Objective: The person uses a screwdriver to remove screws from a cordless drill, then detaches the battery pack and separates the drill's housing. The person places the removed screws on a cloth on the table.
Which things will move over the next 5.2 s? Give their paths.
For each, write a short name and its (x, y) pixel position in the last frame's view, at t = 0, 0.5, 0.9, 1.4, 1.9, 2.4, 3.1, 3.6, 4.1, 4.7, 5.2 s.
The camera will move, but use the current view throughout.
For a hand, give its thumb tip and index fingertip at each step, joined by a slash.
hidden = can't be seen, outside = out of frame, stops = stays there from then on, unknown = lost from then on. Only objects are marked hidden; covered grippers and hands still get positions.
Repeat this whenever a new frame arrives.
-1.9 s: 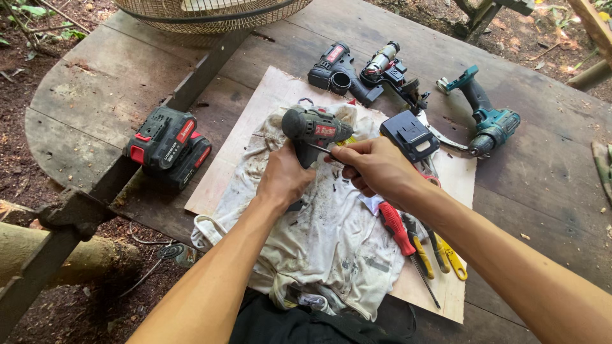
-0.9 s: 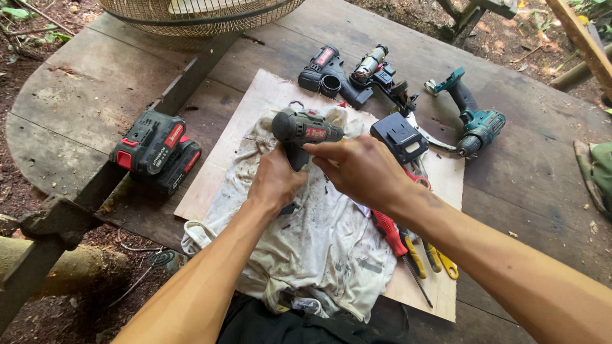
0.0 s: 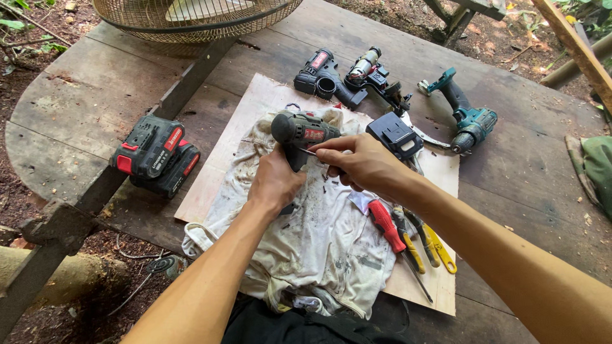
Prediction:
black and yellow screwdriver: (319, 156) (328, 158) (318, 157) (332, 152) (318, 152) (324, 154) (322, 154) (328, 152) (334, 149) (332, 152) (329, 152)
right hand: (324, 156)/(315, 156) (307, 162)/(299, 134) (320, 157)/(317, 163) (313, 152)/(307, 134) (313, 160)/(314, 147) (323, 142)/(321, 166) (322, 149)/(322, 167) (336, 133)/(320, 144) (323, 146)/(321, 138) (321, 151)/(321, 144) (316, 157)/(326, 146)

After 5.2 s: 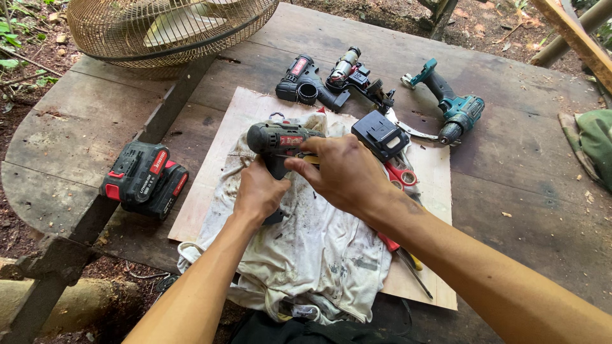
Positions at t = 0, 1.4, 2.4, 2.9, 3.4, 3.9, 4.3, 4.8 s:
black and yellow screwdriver: (308, 160) (303, 161) (297, 161) (289, 160) (301, 164) (309, 161) (290, 152) (290, 154)
right hand: (295, 167)/(306, 154) (296, 170)/(295, 151) (301, 170)/(289, 153) (293, 165)/(294, 158) (299, 176)/(300, 158) (302, 169)/(309, 167) (277, 159)/(286, 158) (274, 154)/(281, 154)

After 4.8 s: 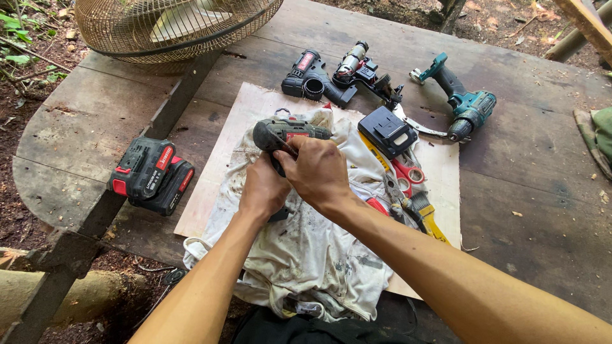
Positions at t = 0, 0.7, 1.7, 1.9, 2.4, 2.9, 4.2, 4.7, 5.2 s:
dark gray cordless drill with red label: (281, 141) (282, 139) (290, 149) (292, 151) (281, 177) (268, 192) (273, 190) (269, 190) (265, 189)
black and yellow screwdriver: (294, 151) (287, 153) (335, 176) (346, 182) (347, 195) (347, 196) (350, 189) (300, 208) (285, 204)
left hand: (291, 166)/(280, 160) (288, 163)/(279, 162) (295, 180)/(281, 164) (298, 180)/(284, 165) (296, 207)/(288, 197) (284, 220)/(277, 213) (286, 218)/(280, 213) stops
right hand: (277, 151)/(284, 151) (276, 153)/(288, 153) (328, 175)/(338, 178) (342, 184)/(350, 187) (340, 198)/(348, 200) (341, 202)/(348, 199) (341, 199)/(343, 192) (291, 221)/(292, 196) (270, 211)/(275, 195)

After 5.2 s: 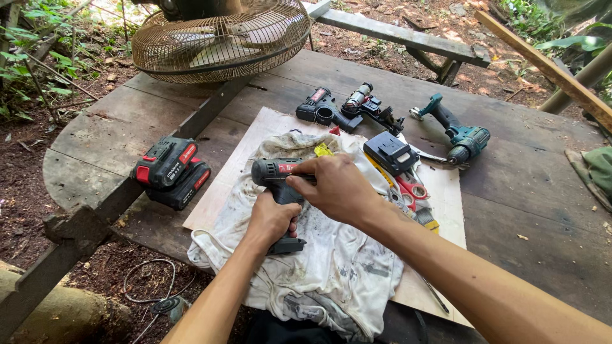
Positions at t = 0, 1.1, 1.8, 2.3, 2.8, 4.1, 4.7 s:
dark gray cordless drill with red label: (280, 179) (291, 172) (298, 170) (303, 168) stops
black and yellow screwdriver: (302, 178) (309, 179) (315, 183) (329, 185) (325, 186) (325, 181) (332, 180)
left hand: (299, 208)/(294, 205) (302, 204)/(292, 190) (307, 204)/(292, 191) (309, 202)/(294, 188) (307, 203)/(294, 187) (307, 199)/(293, 182) (309, 198)/(294, 183)
right hand: (289, 181)/(293, 171) (305, 177)/(289, 177) (319, 194)/(306, 178) (321, 176)/(301, 172) (320, 198)/(308, 176) (321, 175)/(314, 172) (328, 163)/(310, 169)

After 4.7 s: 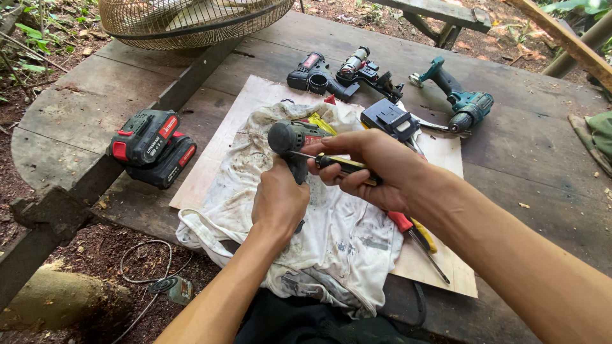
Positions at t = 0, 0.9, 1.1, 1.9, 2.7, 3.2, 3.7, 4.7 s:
right hand: (322, 143)/(303, 151) (331, 148)/(321, 159) (328, 152)/(313, 167) (330, 150)/(311, 156) (328, 160)/(319, 159) (317, 153)/(309, 176) (340, 134)/(324, 151) (322, 170)/(315, 148)

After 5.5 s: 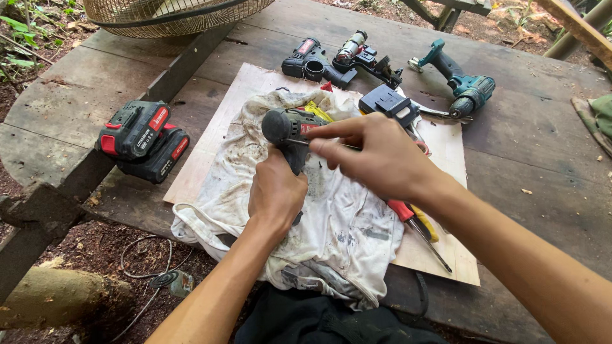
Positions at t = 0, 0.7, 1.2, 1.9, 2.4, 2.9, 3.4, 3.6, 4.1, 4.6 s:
black and yellow screwdriver: (325, 145) (328, 150) (329, 145) (325, 148) (324, 149) (325, 159) (324, 154) (318, 150) (331, 154) (310, 148)
right hand: (324, 148)/(314, 138) (329, 139)/(318, 145) (314, 152)/(314, 133) (324, 143)/(333, 149) (321, 147)/(329, 145) (314, 168)/(322, 151) (313, 166)/(316, 139) (312, 153)/(317, 144) (322, 161)/(329, 147) (289, 150)/(292, 158)

